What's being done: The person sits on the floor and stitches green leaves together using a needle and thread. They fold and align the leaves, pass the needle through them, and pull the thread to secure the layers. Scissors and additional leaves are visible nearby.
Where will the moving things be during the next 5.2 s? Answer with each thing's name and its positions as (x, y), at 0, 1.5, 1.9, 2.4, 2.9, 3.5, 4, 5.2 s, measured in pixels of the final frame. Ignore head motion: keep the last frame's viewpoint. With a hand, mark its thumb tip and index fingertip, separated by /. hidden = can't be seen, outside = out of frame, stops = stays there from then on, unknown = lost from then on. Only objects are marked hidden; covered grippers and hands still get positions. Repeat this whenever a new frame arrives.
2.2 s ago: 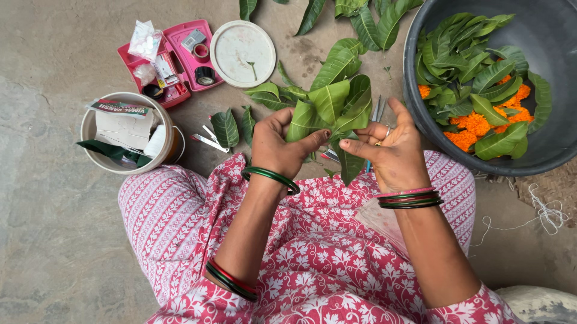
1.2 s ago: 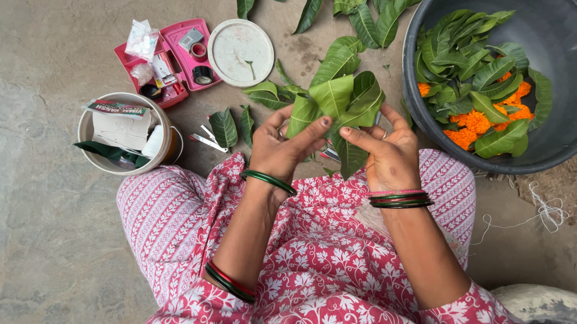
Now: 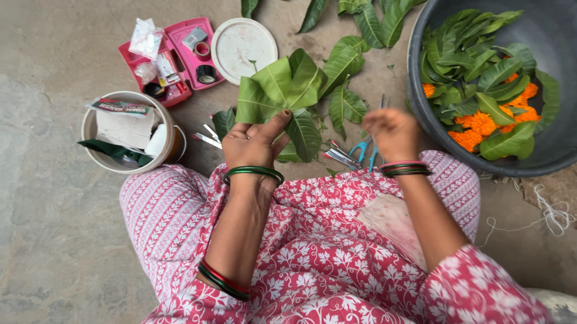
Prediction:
folded green leaf bundle: (281, 97) (347, 117) (349, 117) (355, 115) (355, 111) (355, 113) (358, 117) (355, 112)
small pink and metal stapler: (341, 156) (366, 152) (357, 153) (370, 145) (362, 145) (359, 143) (362, 138) (362, 135)
left hand: (284, 115)/(268, 115) (338, 138)/(324, 115) (338, 140)/(321, 115) (347, 137)/(330, 115) (343, 132)/(334, 114) (341, 135)/(336, 120) (341, 137)/(338, 123) (346, 130)/(337, 120)
right hand: (366, 123)/(366, 116) (360, 157)/(369, 146) (358, 161)/(368, 148) (362, 159)/(375, 143) (358, 158)/(371, 139) (353, 156)/(366, 137) (355, 154)/(379, 138) (352, 151)/(358, 122)

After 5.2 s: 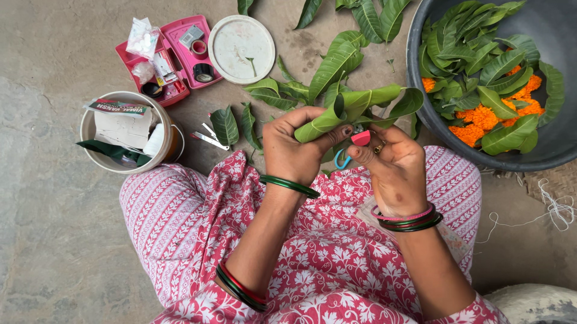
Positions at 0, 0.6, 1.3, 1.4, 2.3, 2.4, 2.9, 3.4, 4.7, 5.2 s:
folded green leaf bundle: (356, 111) (356, 108) (357, 112) (358, 112) (359, 114) (360, 115) (367, 114) (369, 111) (308, 94) (315, 102)
small pink and metal stapler: (361, 138) (363, 137) (360, 135) (359, 136) (364, 138) (363, 138) (363, 149) (360, 152) (348, 130) (347, 155)
left hand: (346, 130)/(337, 120) (347, 131)/(338, 118) (343, 132)/(338, 119) (342, 133)/(337, 120) (343, 137)/(337, 124) (343, 138)/(336, 124) (343, 140)/(339, 125) (361, 135)/(337, 110) (304, 109)/(306, 112) (309, 123)/(312, 121)
right hand: (353, 151)/(359, 120) (359, 149)/(359, 123) (357, 146)/(360, 119) (357, 144)/(360, 122) (365, 140)/(360, 134) (368, 142)/(362, 135) (373, 137)/(354, 128) (371, 140)/(356, 126) (350, 137)/(341, 127) (355, 134)/(355, 121)

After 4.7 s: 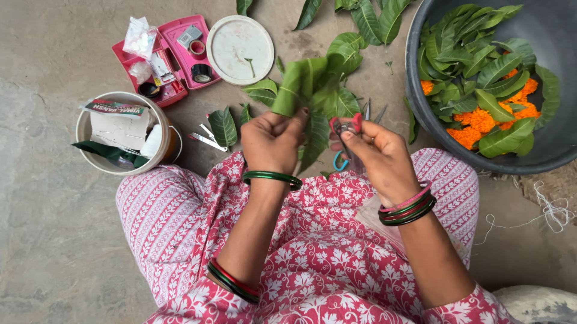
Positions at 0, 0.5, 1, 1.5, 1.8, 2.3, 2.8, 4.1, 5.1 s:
folded green leaf bundle: (308, 95) (315, 103) (359, 109) (365, 110) (367, 108) (366, 107) (359, 101) (355, 131) (351, 141)
small pink and metal stapler: (347, 131) (347, 156) (348, 173) (348, 173) (348, 173) (348, 173) (348, 173) (348, 173) hidden
left hand: (304, 110)/(306, 113) (309, 124)/(311, 122) (345, 137)/(345, 121) (349, 135)/(351, 119) (348, 133)/(350, 115) (349, 129)/(350, 111) (345, 125)/(343, 106) (304, 102)/(297, 64) (341, 146)/(343, 130)
right hand: (349, 138)/(340, 128) (354, 136)/(354, 123) (357, 141)/(376, 113) (370, 134)/(379, 106) (375, 134)/(371, 113) (376, 130)/(379, 111) (366, 121)/(368, 107) (380, 137)/(376, 105) (374, 146)/(384, 110)

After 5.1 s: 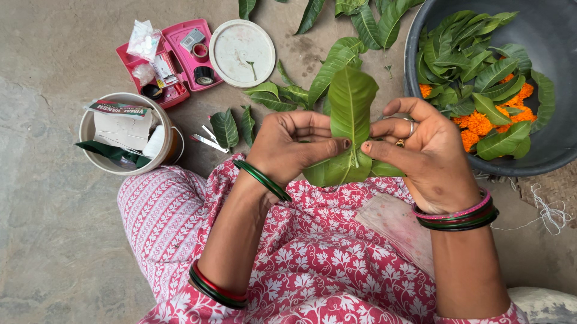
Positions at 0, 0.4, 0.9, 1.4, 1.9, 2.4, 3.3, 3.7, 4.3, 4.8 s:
folded green leaf bundle: (351, 142) (350, 143) (349, 147) (349, 153) (345, 152) (347, 155) (335, 146) (350, 151) (357, 151) (349, 148)
left hand: (341, 148)/(343, 132) (343, 149)/(342, 133) (342, 152)/(344, 138) (345, 148)/(343, 135) (338, 152)/(338, 138) (339, 155)/(339, 140) (327, 147)/(328, 133) (345, 156)/(347, 140) (357, 150)/(359, 126) (348, 145)/(336, 126)
right hand: (373, 147)/(384, 112) (372, 148)/(388, 114) (372, 155)/(383, 119) (365, 147)/(387, 119) (364, 150)/(365, 122) (362, 153)/(351, 125) (352, 147)/(371, 125) (378, 150)/(400, 127) (383, 145)/(412, 123) (368, 140)/(399, 125)

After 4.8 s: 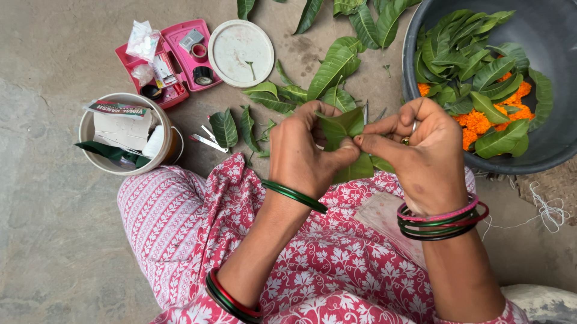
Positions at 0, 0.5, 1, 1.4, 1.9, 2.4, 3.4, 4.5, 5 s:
folded green leaf bundle: (349, 146) (353, 146) (353, 147) (354, 145) (350, 147) (331, 145) (329, 126) (305, 103) (300, 106)
left hand: (348, 143)/(335, 124) (350, 147)/(353, 122) (357, 147)/(350, 113) (349, 144)/(345, 109) (346, 146)/(342, 109) (316, 134)/(317, 121) (313, 117)/(309, 103) (285, 109)/(280, 98) (288, 122)/(278, 114)
right hand: (367, 138)/(399, 123) (377, 140)/(399, 114) (376, 139)/(398, 116) (376, 140)/(400, 116) (369, 143)/(391, 121) (379, 113)/(377, 94) (337, 137)/(335, 137) (310, 158)/(310, 149) (306, 168)/(309, 140)

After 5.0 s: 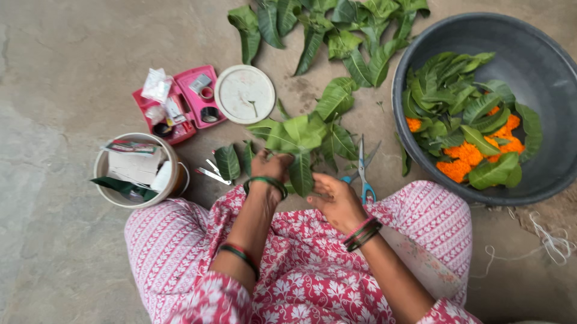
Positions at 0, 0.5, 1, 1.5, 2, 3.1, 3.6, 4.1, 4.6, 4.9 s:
folded green leaf bundle: (299, 142) (288, 145) stops
white thread: (551, 243) (551, 243) (551, 243) (551, 243) (551, 243) (551, 243) (551, 229) (523, 265) (405, 199) (368, 188)
left hand: (290, 156)/(281, 148) (282, 145)/(296, 150) (283, 142)/(294, 136) (297, 156)/(300, 150) (303, 164)/(307, 158) (359, 187)/(343, 137) (365, 194)/(357, 171) (355, 178)/(344, 162) (357, 191)/(362, 179) (317, 187)/(320, 181)
right hand: (307, 199)/(309, 172) (325, 178)/(319, 144) (321, 176)/(322, 163) (308, 193)/(304, 189) (310, 192)/(307, 179) (532, 181)/(541, 175) (499, 218)/(499, 218) (539, 204)/(547, 203) (391, 176)/(386, 164) (381, 172)/(374, 159)

